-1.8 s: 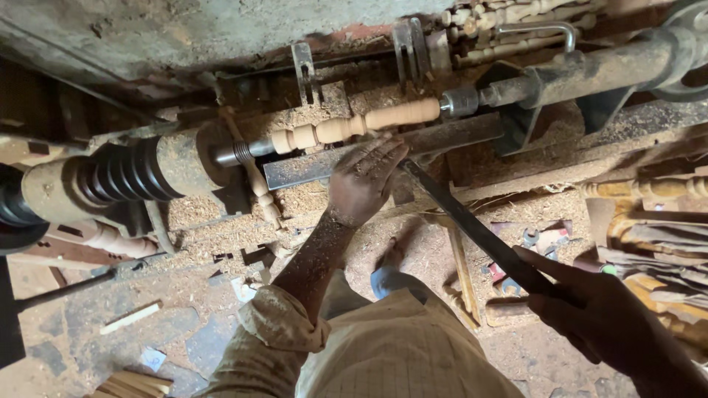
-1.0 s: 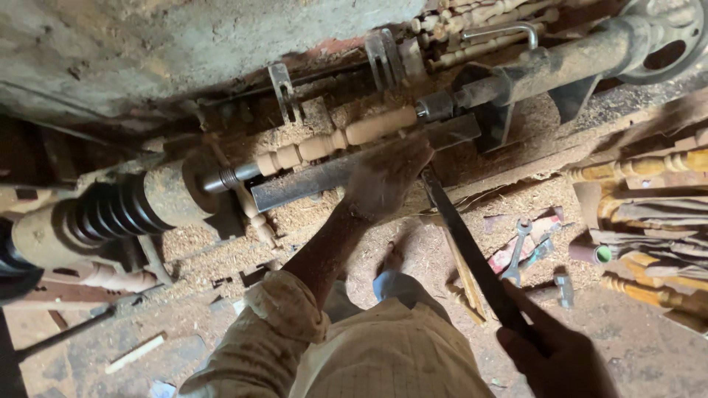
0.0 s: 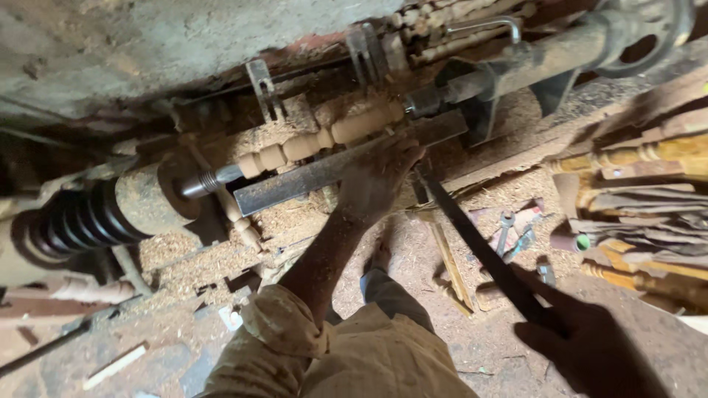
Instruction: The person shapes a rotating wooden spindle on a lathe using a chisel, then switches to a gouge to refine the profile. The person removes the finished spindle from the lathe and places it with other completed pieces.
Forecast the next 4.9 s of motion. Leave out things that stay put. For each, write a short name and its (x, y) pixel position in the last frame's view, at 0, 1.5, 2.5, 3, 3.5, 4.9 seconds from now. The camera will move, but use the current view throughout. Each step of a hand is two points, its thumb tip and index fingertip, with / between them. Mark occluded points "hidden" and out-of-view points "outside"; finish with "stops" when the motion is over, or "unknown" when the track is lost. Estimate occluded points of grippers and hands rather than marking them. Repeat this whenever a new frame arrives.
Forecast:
long dark metal turning chisel: (470, 235) (403, 262) (471, 215) (451, 255) (401, 257) (479, 231)
left hand: (409, 160)/(422, 152) (385, 175)/(408, 162) (382, 162)/(394, 147) (398, 168)/(410, 159) (403, 161)/(417, 155) (403, 163)/(408, 151)
right hand: (513, 329)/(518, 274) (394, 355)/(427, 305) (547, 286)/(529, 241) (494, 354)/(503, 303) (388, 351)/(421, 302) (541, 308)/(533, 272)

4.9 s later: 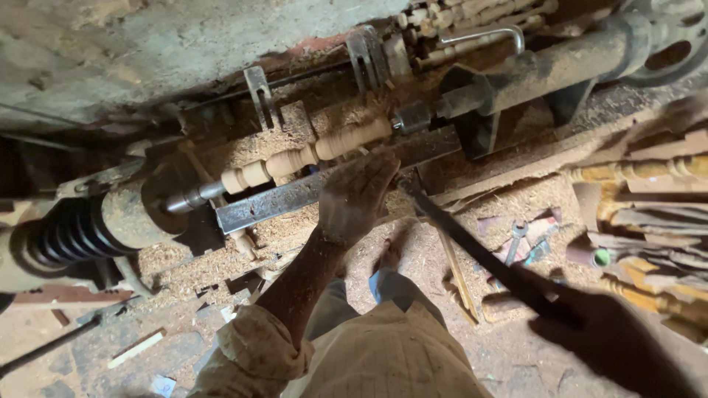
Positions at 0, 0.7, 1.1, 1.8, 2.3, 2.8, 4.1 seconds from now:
long dark metal turning chisel: (470, 243) (408, 275) (447, 268) (500, 194) (433, 272) (440, 263) (397, 277)
left hand: (392, 172)/(396, 160) (408, 179)/(426, 168) (412, 182)/(427, 173) (399, 169)/(393, 158) (390, 183)/(409, 171) (380, 184)/(390, 178) (380, 184)/(394, 172)
right hand: (534, 326)/(530, 286) (397, 371)/(431, 323) (475, 392)/(497, 331) (587, 246)/(558, 203) (458, 371)/(477, 318) (487, 364)/(495, 300) (400, 385)/(432, 334)

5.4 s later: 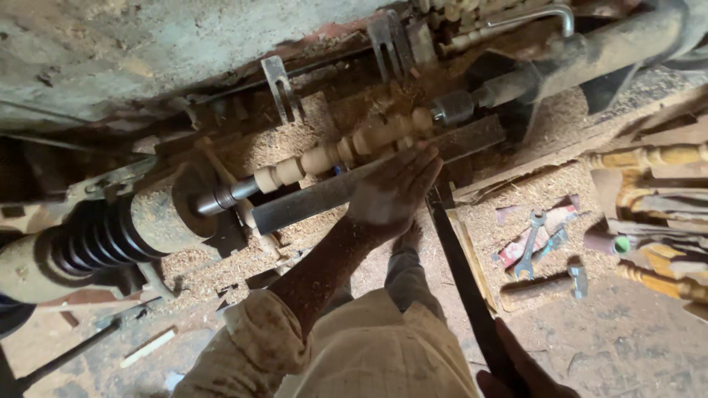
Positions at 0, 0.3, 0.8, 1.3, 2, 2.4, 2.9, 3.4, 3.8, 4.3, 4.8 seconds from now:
long dark metal turning chisel: (459, 265) (444, 272) (488, 250) (519, 214) (453, 272) (444, 272) (463, 266) (525, 205) (507, 184) (489, 202) (493, 221)
left hand: (425, 174)/(439, 160) (432, 174)/(443, 158) (429, 172)/(438, 159) (430, 171)/(429, 152) (431, 170)/(452, 157) (421, 170)/(452, 155) (424, 164)/(448, 150) (424, 152)/(432, 138) (404, 153)/(398, 143) (398, 158)/(392, 150) (405, 148)/(408, 141)
right hand: (482, 366)/(503, 325) (442, 374)/(474, 326) (542, 367)/(545, 308) (605, 286)/(585, 243) (451, 372)/(484, 325) (436, 371)/(470, 322) (474, 377)/(498, 320) (609, 276)/(591, 225) (598, 236)/(570, 191) (583, 260)/(564, 219) (581, 301)/(569, 254)

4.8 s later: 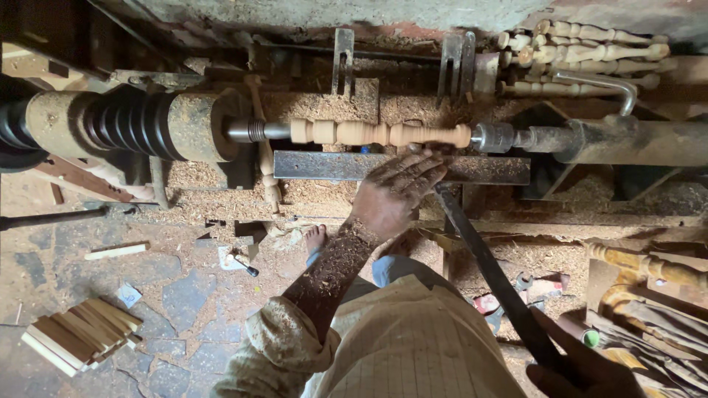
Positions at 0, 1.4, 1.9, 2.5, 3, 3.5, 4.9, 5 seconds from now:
long dark metal turning chisel: (487, 263) (497, 269) (463, 287) (474, 284) (513, 241) (516, 231) (463, 285) (454, 283)
left hand: (436, 163)/(442, 157) (423, 164)/(446, 158) (444, 181)/(458, 175) (441, 179)/(451, 179) (418, 165)/(426, 152) (409, 169)/(410, 174) (457, 184)/(478, 178) (454, 185)/(473, 181)
right hand: (536, 370)/(543, 324) (539, 358)/(543, 313) (462, 392)/(489, 345) outside/(516, 349) (571, 330)/(564, 281) (577, 297)/(560, 249) (449, 390)/(484, 342) (435, 386)/(473, 344)

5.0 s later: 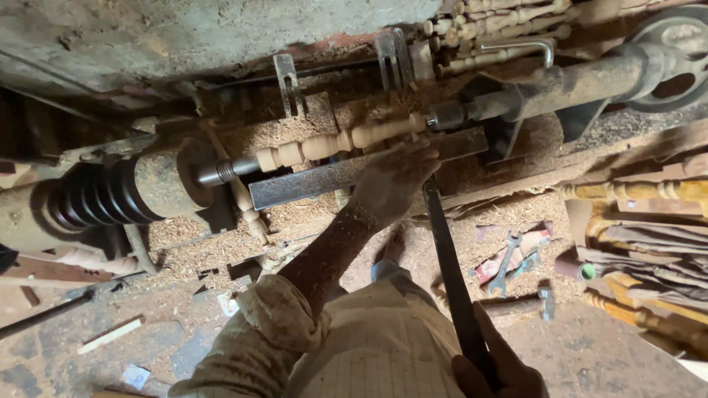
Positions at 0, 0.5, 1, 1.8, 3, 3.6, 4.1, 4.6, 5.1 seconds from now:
long dark metal turning chisel: (447, 256) (470, 256) (494, 211) (477, 277) (381, 153) stops
left hand: (421, 169)/(436, 160) (413, 171)/(422, 168) (397, 162)/(405, 152) (400, 236)/(418, 208) (216, 244)/(234, 213) (235, 252)/(234, 230) (224, 268)/(220, 253) (216, 275)/(225, 262) (313, 354)/(311, 358)
right hand: (460, 359)/(482, 308) (523, 367)/(526, 307) (576, 283)/(556, 237) (518, 373)/(531, 356) (345, 377)/(338, 368) (339, 338)/(339, 334) outside outside (426, 212)/(427, 205)

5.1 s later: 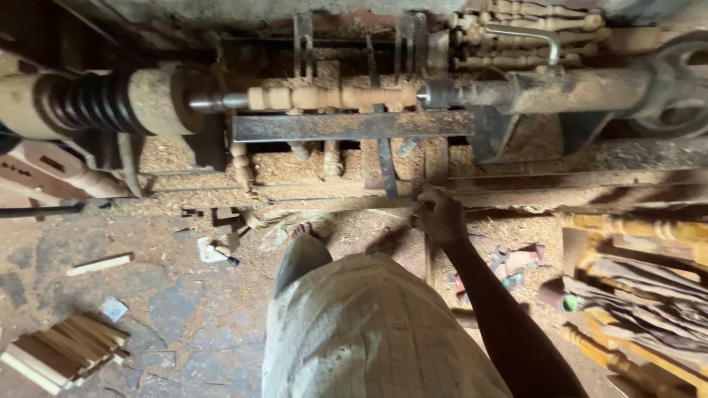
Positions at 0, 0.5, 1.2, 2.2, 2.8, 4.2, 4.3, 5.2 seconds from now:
wide chisel with blue-banded wooden handle: (331, 138) (333, 140) (366, 276) (272, 197) (305, 195) (300, 197) (291, 196) (291, 193)
left hand: (280, 319)/(278, 323) (236, 262)/(226, 257) (248, 233)/(249, 218) (299, 166)/(315, 156) (305, 171)/(322, 149) (309, 172)/(316, 155) (304, 166)/(317, 152) (301, 166)/(315, 149)
right hand: (417, 204)/(419, 198) (322, 155)/(347, 128) (370, 299)/(383, 285) (287, 249)/(327, 204) (328, 251)/(352, 201) (321, 269)/(347, 219) (311, 264)/(339, 219) (316, 257)/(342, 220)

